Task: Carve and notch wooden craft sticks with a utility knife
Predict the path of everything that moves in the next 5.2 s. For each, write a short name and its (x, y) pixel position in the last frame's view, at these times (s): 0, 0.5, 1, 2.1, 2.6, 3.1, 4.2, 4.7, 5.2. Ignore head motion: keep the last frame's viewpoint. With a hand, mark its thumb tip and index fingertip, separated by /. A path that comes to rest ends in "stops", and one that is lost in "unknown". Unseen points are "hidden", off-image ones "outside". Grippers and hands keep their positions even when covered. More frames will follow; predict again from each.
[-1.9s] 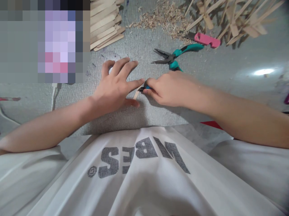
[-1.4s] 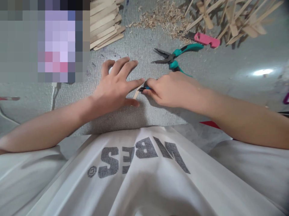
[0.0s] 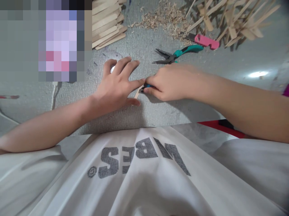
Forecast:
blue and black utility knife: (147, 86) (147, 85) (147, 85) (156, 75) (160, 71) (155, 79) (145, 87) stops
wooden craft stick: (138, 92) (138, 92) (138, 92) (137, 85) (130, 88) (136, 86) stops
left hand: (140, 99)/(144, 82) (139, 99)/(144, 82) (140, 100)/(144, 82) (139, 97)/(140, 80) (132, 96)/(123, 86) (128, 77)/(128, 79) (126, 77)/(128, 82) stops
right hand: (144, 90)/(150, 89) (144, 89)/(149, 89) (144, 89)/(150, 88) (147, 81)/(155, 87) (150, 74)/(161, 81) (151, 83)/(152, 85) (145, 90)/(145, 89) stops

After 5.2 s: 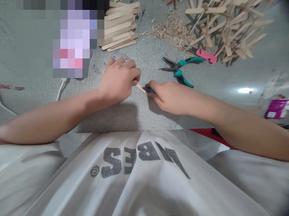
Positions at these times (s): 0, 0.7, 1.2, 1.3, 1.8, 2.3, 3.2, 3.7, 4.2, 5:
blue and black utility knife: (151, 91) (148, 89) (163, 71) (159, 74) (154, 81) (167, 98) (166, 91) (164, 88) (171, 71) (168, 77)
wooden craft stick: (141, 88) (140, 87) (147, 48) (145, 52) (144, 62) (148, 67) (149, 58) (148, 57) (147, 65) (152, 73)
left hand: (131, 80)/(133, 84) (131, 80)/(133, 84) (142, 72)/(142, 62) (147, 76)/(145, 73) (139, 76)/(135, 85) (142, 78)/(141, 89) (154, 70)/(144, 86) (156, 69)/(143, 80) (145, 78)/(141, 86) (149, 83)/(137, 94)
right hand: (150, 94)/(150, 94) (151, 93)/(150, 95) (150, 75)/(157, 78) (149, 79)/(155, 80) (146, 76)/(152, 89) (152, 76)/(153, 89) (158, 64)/(149, 84) (158, 63)/(148, 83) (156, 69)/(158, 71) (155, 75)/(152, 77)

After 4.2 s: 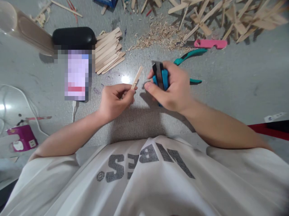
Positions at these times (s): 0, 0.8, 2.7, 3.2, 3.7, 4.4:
blue and black utility knife: (160, 79) (159, 85) hidden hidden outside (188, 59)
wooden craft stick: (137, 79) (143, 84) hidden hidden hidden (158, 63)
left hand: (137, 90)/(136, 97) (141, 94)/(134, 106) (276, 108)/outside outside (256, 118)/(260, 127) (162, 72)/(150, 86)
right hand: (143, 82)/(148, 81) (144, 87)/(145, 88) unknown

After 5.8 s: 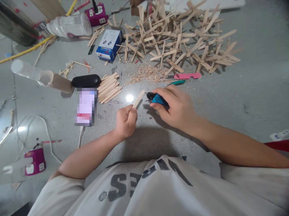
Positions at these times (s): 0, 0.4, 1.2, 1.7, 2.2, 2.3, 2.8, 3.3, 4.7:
blue and black utility knife: (158, 100) (150, 108) (152, 104) (149, 109) (149, 109) (149, 109) (150, 109) (150, 109) (159, 97)
right hand: (149, 105)/(149, 95) (144, 114)/(142, 101) (147, 108)/(146, 97) (144, 113)/(143, 102) (146, 114)/(143, 103) (146, 113)/(144, 103) (147, 113)/(144, 103) (147, 112)/(144, 103) (152, 102)/(150, 94)

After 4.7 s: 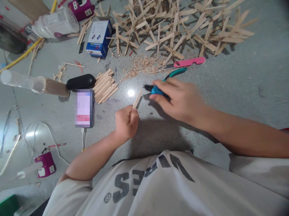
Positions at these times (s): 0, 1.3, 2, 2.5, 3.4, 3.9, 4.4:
blue and black utility knife: (158, 91) (150, 105) (150, 103) (152, 98) (169, 90) (155, 107) (156, 113)
wooden craft stick: (137, 100) (135, 99) (135, 97) (134, 98) (151, 120) (144, 114) (145, 114)
left hand: (133, 107)/(132, 121) (132, 106)/(132, 120) (132, 106)/(134, 120) (133, 105)/(133, 120) (158, 147)/(155, 136) (147, 139)/(152, 119) (150, 142)/(155, 121)
right hand: (150, 97)/(148, 88) (145, 109)/(143, 98) (144, 109)/(143, 97) (145, 104)/(144, 91) (159, 68)/(155, 84) (149, 108)/(157, 113) (154, 116)/(160, 120)

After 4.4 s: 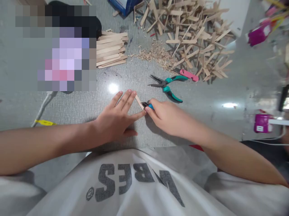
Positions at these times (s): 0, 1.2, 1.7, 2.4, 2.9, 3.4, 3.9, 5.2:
blue and black utility knife: (150, 106) (148, 105) (144, 102) (148, 100) (153, 100) (151, 98) (149, 102) (148, 101)
left hand: (131, 132)/(146, 113) (133, 133)/(145, 113) (137, 134)/(144, 112) (130, 131)/(143, 108) stops
right hand: (147, 107)/(150, 113) (148, 110)/(150, 111) (158, 117)/(157, 124) (145, 104)/(155, 111) (157, 98)/(160, 103) (153, 96)/(154, 95) (153, 96)/(153, 98) (154, 96)/(153, 99)

